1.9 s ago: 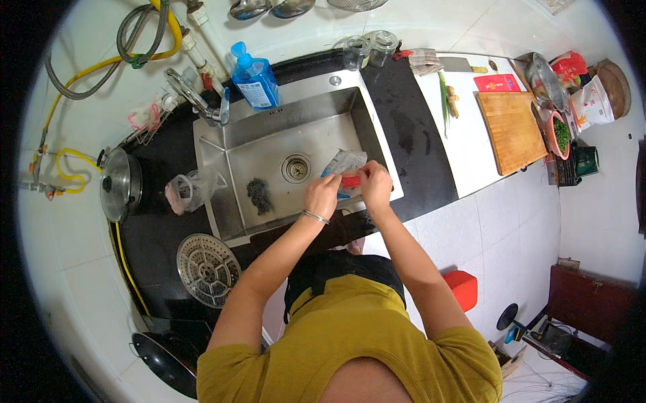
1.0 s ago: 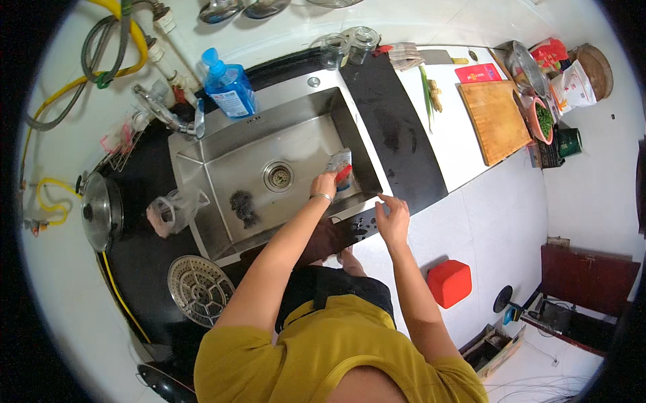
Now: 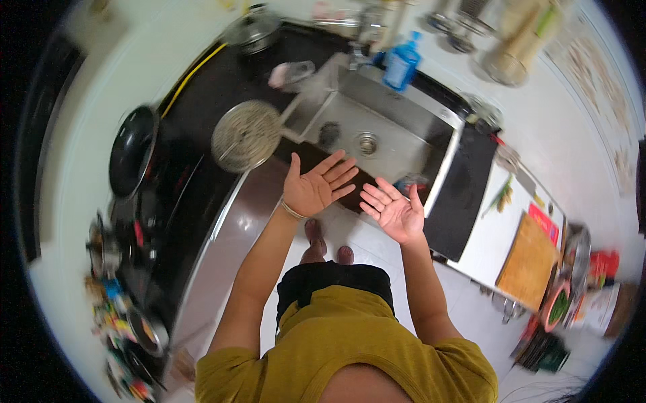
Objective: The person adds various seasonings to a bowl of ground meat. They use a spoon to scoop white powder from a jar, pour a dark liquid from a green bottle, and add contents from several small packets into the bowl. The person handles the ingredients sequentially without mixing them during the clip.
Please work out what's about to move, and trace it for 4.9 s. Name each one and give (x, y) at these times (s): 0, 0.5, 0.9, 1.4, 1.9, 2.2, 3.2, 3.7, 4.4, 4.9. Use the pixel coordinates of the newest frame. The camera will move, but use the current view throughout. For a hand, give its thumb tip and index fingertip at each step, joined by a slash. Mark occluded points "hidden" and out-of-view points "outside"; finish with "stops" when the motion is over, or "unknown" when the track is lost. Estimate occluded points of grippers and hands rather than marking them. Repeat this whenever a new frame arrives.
left hand: (296, 153)/(343, 153) (215, 318)/(225, 305) (199, 374)/(202, 365) (160, 370)/(161, 365) (128, 344)/(128, 342) (124, 330)/(119, 325) (130, 343)/(130, 343) (131, 343)/(130, 341) (121, 322)/(122, 321) (112, 325)/(112, 324)
right hand: (416, 184)/(377, 180) (244, 284)/(245, 282) (196, 342)/(197, 339) (148, 338)/(150, 337) (131, 332)/(132, 331) (129, 321)/(128, 310) (129, 313)/(129, 313) (127, 308)/(127, 307) (124, 330)/(116, 322) (129, 329)/(128, 326)

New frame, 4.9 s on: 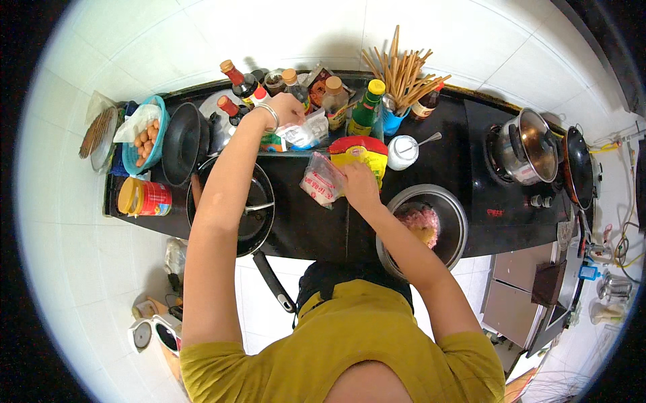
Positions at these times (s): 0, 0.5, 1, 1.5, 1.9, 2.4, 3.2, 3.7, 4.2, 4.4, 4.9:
clear bag of white seasoning with pink print: (323, 180) (324, 182) (321, 186) (321, 187) (320, 193) (311, 175) (313, 174) (311, 171) (308, 187) (309, 183) (310, 178)
white and blue seasoning packet: (305, 131) (307, 128) (320, 143) (313, 141) stops
left hand: (300, 122)/(301, 120) (299, 114)/(299, 113) (304, 140)/(307, 140) (309, 171)/(321, 162) (309, 175)/(311, 174) (292, 157)/(295, 157) (307, 158)/(309, 150) (297, 156)/(301, 149) (293, 176)/(291, 179) (292, 172)/(292, 174) (293, 164)/(295, 164)
right hand: (343, 176)/(344, 170) (345, 177)/(344, 175) (342, 187)/(339, 184) (340, 185)/(335, 183) (345, 191)/(343, 181) (371, 194)/(370, 183) (377, 202)/(377, 191) (382, 208)/(383, 198) (376, 221)/(374, 210) stops

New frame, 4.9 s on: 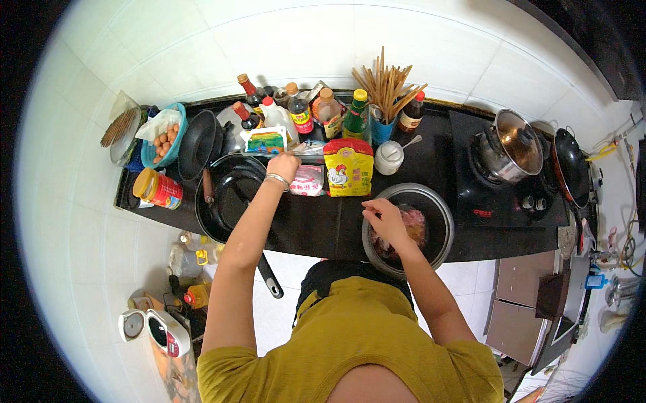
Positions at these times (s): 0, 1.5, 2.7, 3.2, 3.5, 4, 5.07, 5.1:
yellow and red chicken seasoning pouch: (348, 167) (348, 167) (448, 220) (445, 219) (447, 221) (440, 217) stops
left hand: (294, 166)/(295, 166) (310, 154)/(313, 141) (413, 223)/(410, 216) (411, 229)/(407, 222) (418, 235)/(421, 221) (419, 236)/(424, 217) (413, 228)/(418, 217) (413, 228)/(418, 217)
right hand: (366, 213)/(366, 204) (365, 214)/(366, 206) (459, 240)/(461, 223) (463, 238)/(465, 224) (465, 240)/(468, 225) (460, 236)/(465, 219) stops

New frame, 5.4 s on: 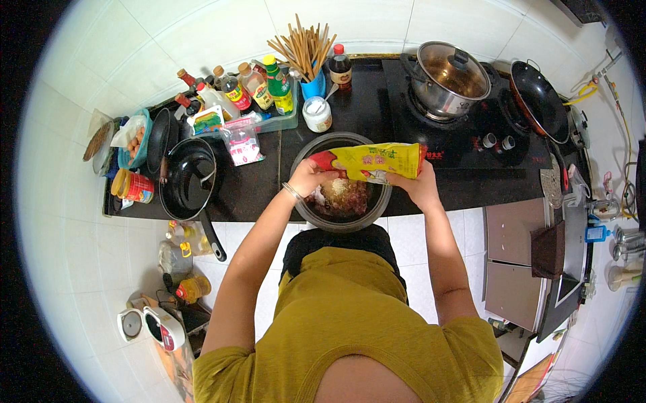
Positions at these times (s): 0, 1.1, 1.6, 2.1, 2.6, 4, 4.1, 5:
yellow and red chicken seasoning pouch: (369, 162) (384, 141) (279, 112) (300, 131) (377, 157) (281, 126) stops
clear bag of white seasoning with pink print: (242, 142) (242, 142) (242, 142) (242, 142) (242, 142) (244, 147) (241, 146) (385, 164)
left hand: (336, 176)/(342, 166) (357, 140)/(354, 135) (264, 105)/(266, 100) (278, 129)/(282, 122) (341, 189)/(341, 141) (235, 136)/(236, 138) (231, 142)/(232, 142) (343, 162)/(345, 156)
right hand: (388, 177)/(392, 159) (393, 166)/(381, 159) (314, 141)/(313, 141) (332, 129)/(329, 123) (407, 137)/(402, 137) (308, 134)/(318, 122) (306, 142)/(311, 132) (393, 180)/(391, 172)

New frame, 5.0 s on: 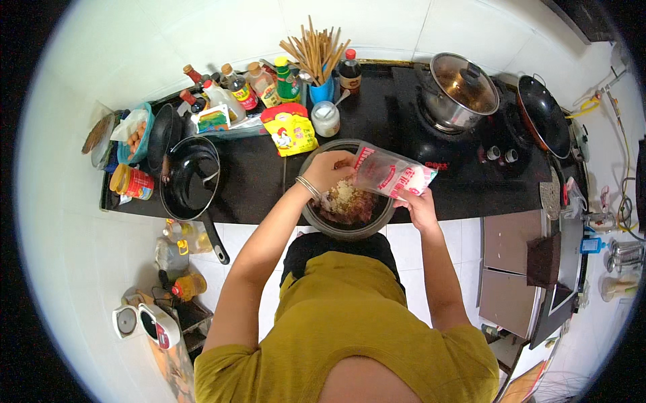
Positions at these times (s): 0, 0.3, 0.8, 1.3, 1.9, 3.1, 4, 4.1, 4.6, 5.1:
clear bag of white seasoning with pink print: (394, 173) (392, 178) (383, 176) (376, 176) (378, 169) (370, 176) (373, 173) (383, 169) (319, 155) (261, 165)
left hand: (353, 170)/(355, 164) (356, 180)/(354, 174) (351, 183)/(352, 178) (348, 182)/(354, 176) (347, 177)/(351, 170) (350, 185)/(357, 175) (345, 180)/(348, 172) (350, 175)/(352, 168) (295, 147)/(295, 144) (248, 153)/(249, 153)
right hand: (401, 189)/(399, 181) (403, 192)/(402, 185) (397, 190)/(398, 184) (392, 188)/(393, 181) (392, 183)/(394, 177) (389, 188)/(392, 177) (390, 186)/(392, 179) (394, 185)/(394, 176) (338, 173)/(337, 162) (300, 168)/(303, 156)

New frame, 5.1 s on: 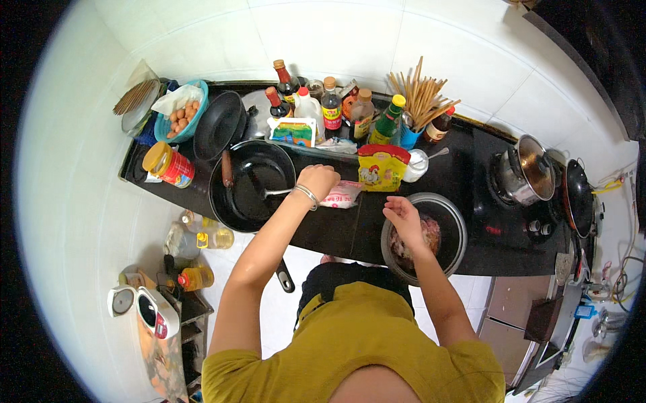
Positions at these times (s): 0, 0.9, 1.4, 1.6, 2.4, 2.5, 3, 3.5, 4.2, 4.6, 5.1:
clear bag of white seasoning with pink print: (341, 195) (340, 172) stops
large dark sauce bottle with red neck and yellow label: (288, 84) (288, 84) (288, 84) (288, 84) (288, 88) (286, 87) (265, 41) (294, 55) (479, 283) (470, 296) (457, 285)
left hand: (334, 181)/(333, 181) (323, 163)/(322, 156) (270, 110)/(263, 107) (267, 86)/(258, 83) (289, 80)/(285, 75) (286, 77)/(282, 71) (264, 13)/(260, 10) outside (521, 283)/(518, 256) (485, 272)/(486, 269) (436, 283)/(431, 277)
right hand: (385, 210)/(389, 199) (375, 203)/(376, 195) (374, 194)/(375, 188) (372, 193)/(374, 188) (367, 196)/(369, 191) (368, 197)/(370, 192) (369, 200)/(370, 193) (369, 202)/(371, 189) (453, 305)/(442, 263) (459, 314)/(460, 281) (455, 308)/(458, 285)

